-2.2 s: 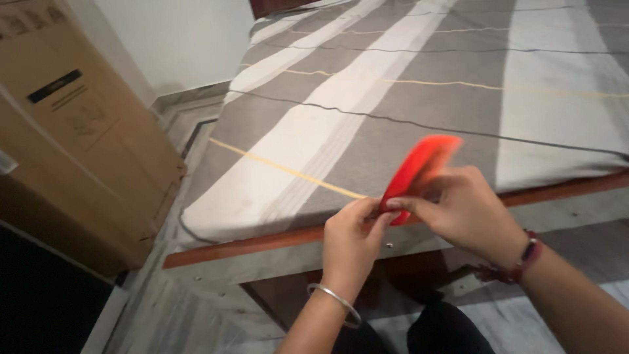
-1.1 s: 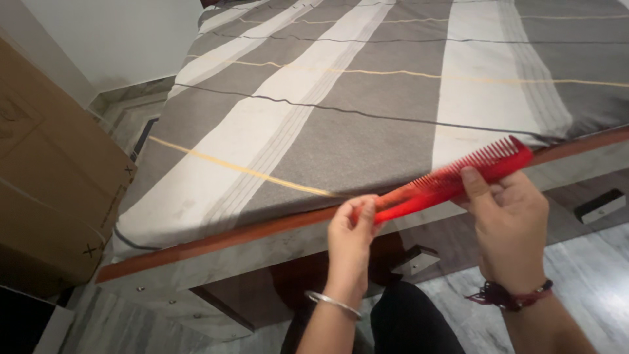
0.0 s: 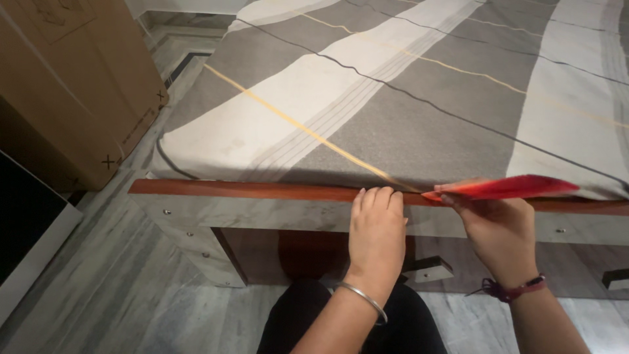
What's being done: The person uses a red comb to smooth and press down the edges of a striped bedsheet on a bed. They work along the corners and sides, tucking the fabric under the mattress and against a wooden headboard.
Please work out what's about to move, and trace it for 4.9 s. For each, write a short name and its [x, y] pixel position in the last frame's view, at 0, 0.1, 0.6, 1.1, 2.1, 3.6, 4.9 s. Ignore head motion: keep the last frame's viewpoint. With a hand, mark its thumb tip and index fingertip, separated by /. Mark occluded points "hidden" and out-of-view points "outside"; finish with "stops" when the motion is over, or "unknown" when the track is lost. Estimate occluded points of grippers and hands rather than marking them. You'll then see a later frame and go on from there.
red comb: [501, 188] [509, 190] [528, 206] [460, 204] [501, 203] [465, 238] [517, 195]
left hand: [407, 221]/[400, 195] [407, 220]/[400, 191] [397, 227]/[398, 193] [409, 229]/[408, 199] [439, 244]/[444, 220] [398, 263]/[392, 222] [441, 280]/[460, 250]
right hand: [443, 198]/[442, 187] [444, 198]/[442, 187] [457, 201]/[453, 190] [439, 212]/[429, 202] [489, 221]/[476, 209] [444, 233]/[435, 224] [502, 229]/[506, 211]

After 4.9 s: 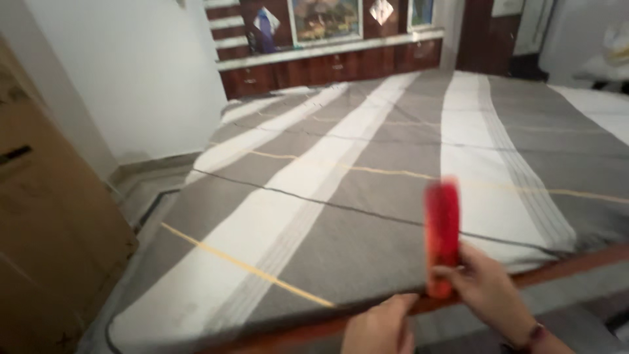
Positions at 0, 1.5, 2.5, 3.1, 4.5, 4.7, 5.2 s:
red comb: [441, 236] [300, 214] [290, 189] [301, 212] [328, 164] [333, 162] [371, 189]
left hand: [405, 329]/[412, 296] [227, 255]/[215, 235] [263, 220]/[256, 208] [267, 228]/[260, 213] [255, 176]/[255, 165] [255, 180]/[254, 168] [267, 215]/[264, 199]
right hand: [441, 268]/[440, 252] [309, 229]/[316, 221] [305, 202]/[303, 196] [321, 210]/[319, 206] [326, 165]/[329, 166] [333, 167]/[335, 168] [373, 203]/[376, 200]

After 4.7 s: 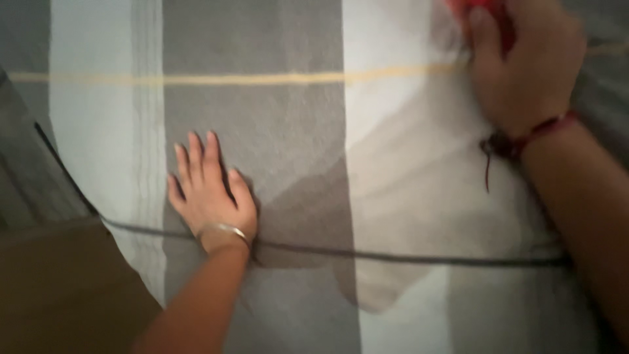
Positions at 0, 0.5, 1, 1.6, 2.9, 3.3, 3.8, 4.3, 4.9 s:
red comb: [482, 12] outside [494, 269] outside [340, 225] [581, 51] [289, 230] [456, 55] [468, 56]
left hand: [235, 173]/[209, 134] [337, 296]/[304, 253] [457, 307]/[445, 266] [296, 178]/[262, 153] [358, 251]/[329, 216] [379, 259]/[347, 228] [298, 220]/[245, 197] [242, 111]/[220, 94] [241, 132]/[220, 109]
right hand: [488, 37]/[492, 36] outside [552, 326]/[545, 303] outside [382, 259]/[375, 245] [596, 103]/[592, 94] [332, 267]/[330, 252] [475, 97]/[476, 96] [477, 111]/[487, 103]

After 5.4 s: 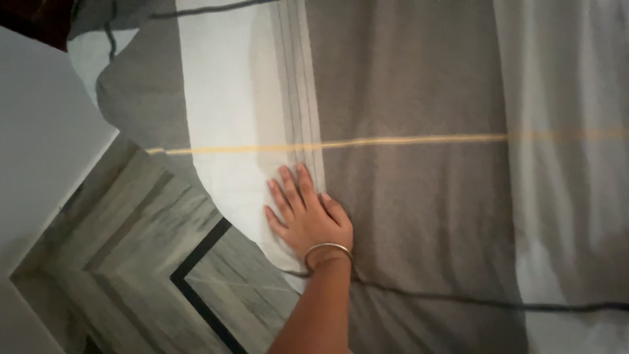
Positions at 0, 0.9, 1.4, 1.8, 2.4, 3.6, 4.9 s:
red comb: [514, 143] [346, 142] [429, 46] [298, 136] [342, 51] [262, 160] [180, 115]
grey and white striped bedsheet: [403, 157] [403, 157] [403, 157] [403, 157] [340, 145] [314, 133] [382, 111]
left hand: [324, 198]/[298, 166] [327, 191]/[301, 160] [258, 130]/[220, 107] [224, 141]/[176, 133] [180, 150]/[147, 156] [171, 149]/[144, 151] [198, 130]/[195, 126]
right hand: [507, 166]/[526, 141] [367, 186]/[361, 156] [425, 91]/[430, 75] [324, 183]/[319, 158] [358, 111]/[356, 75] [263, 181]/[267, 174] [180, 132]/[213, 150]

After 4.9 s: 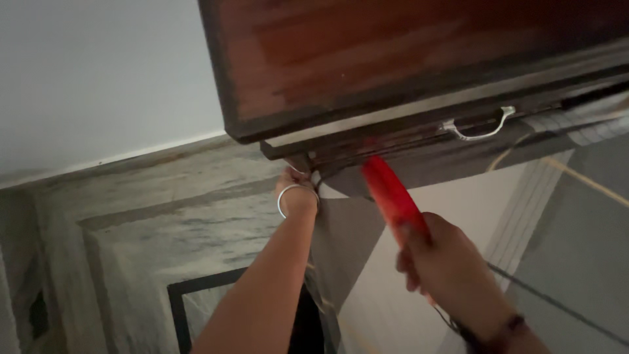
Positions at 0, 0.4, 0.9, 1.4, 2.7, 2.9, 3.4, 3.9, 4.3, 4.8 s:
red comb: [398, 208] [409, 166] [396, 178] [387, 171] [542, 184] [549, 198] outside [568, 170] [505, 194] [503, 217]
grey and white striped bedsheet: [472, 256] [473, 265] [484, 259] [488, 259] outside outside outside outside outside outside
left hand: [303, 185]/[304, 181] [311, 176]/[308, 181] [334, 198]/[318, 176] [308, 178]/[309, 173] [485, 230]/[466, 175] [505, 252]/[475, 191] [535, 227]/[538, 182] [565, 203]/[550, 152] [541, 238]/[524, 189] [490, 255]/[484, 207]
right hand: [402, 223]/[402, 241] [443, 191]/[447, 171] [355, 186]/[370, 171] [413, 192]/[413, 187] [549, 191]/[543, 195] [545, 202]/[542, 210] outside/[616, 219] [566, 192]/[561, 196] [487, 203]/[491, 210] [498, 223]/[502, 236]

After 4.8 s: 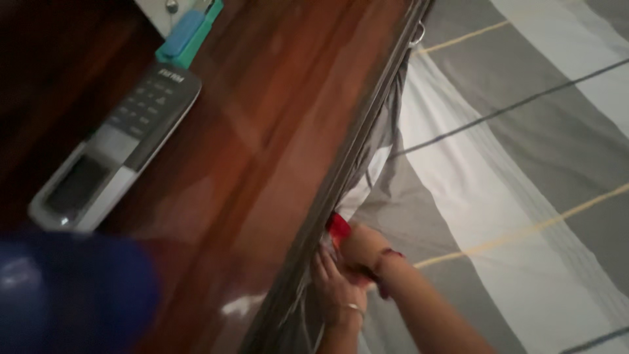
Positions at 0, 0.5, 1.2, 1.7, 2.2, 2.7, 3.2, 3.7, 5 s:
red comb: [341, 234] [359, 219] [374, 240] [379, 190] [343, 192] [345, 163] [394, 166] [379, 190] [357, 147]
grey and white striped bedsheet: [501, 187] [503, 219] [542, 208] [527, 204] [485, 201] [473, 189] [509, 225] [522, 190] [482, 202]
left hand: [356, 268]/[323, 240] [355, 264]/[339, 236] [365, 291]/[349, 250] [359, 280]/[344, 247] [350, 228]/[335, 201] [349, 210]/[335, 183] [356, 255]/[345, 223] [357, 264]/[346, 229] [349, 240]/[338, 209]
right hand: [339, 245]/[353, 245] [364, 232]/[366, 229] [381, 269]/[386, 264] [381, 204]/[377, 212] [332, 184]/[330, 174] [343, 179]/[347, 173] [402, 172]/[405, 179] [357, 175]/[367, 183] [341, 170]/[348, 174]

